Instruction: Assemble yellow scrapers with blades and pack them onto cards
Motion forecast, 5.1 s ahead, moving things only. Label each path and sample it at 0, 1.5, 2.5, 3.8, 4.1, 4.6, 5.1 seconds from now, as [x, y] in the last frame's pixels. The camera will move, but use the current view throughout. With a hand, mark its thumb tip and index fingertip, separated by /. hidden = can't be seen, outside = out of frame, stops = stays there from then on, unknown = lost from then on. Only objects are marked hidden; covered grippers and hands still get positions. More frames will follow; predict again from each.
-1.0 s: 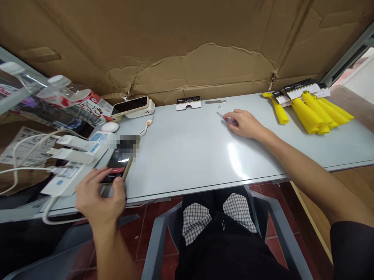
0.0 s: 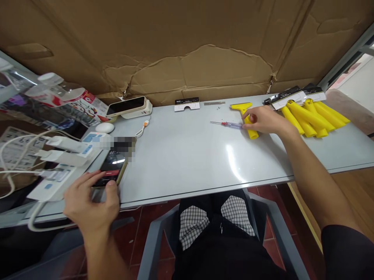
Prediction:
yellow scraper: [247, 120] [231, 134] [253, 84] [242, 104] [240, 107] [224, 119] [213, 126]
black and white packaging card: [187, 104] [189, 104] [206, 112] [216, 126] [217, 129] [216, 127] [217, 133]
left hand: [116, 182]/[109, 169] [189, 109]/[186, 96] [196, 120]/[201, 120] [210, 121]/[207, 120] [212, 123]/[206, 124] [209, 120]/[204, 124] [215, 140]/[207, 125]
right hand: [245, 126]/[244, 122] [228, 130]/[229, 123] [246, 84]/[255, 88] [230, 105]/[235, 108] [230, 108]/[235, 110] [214, 125]/[221, 127] [225, 103]/[228, 110]

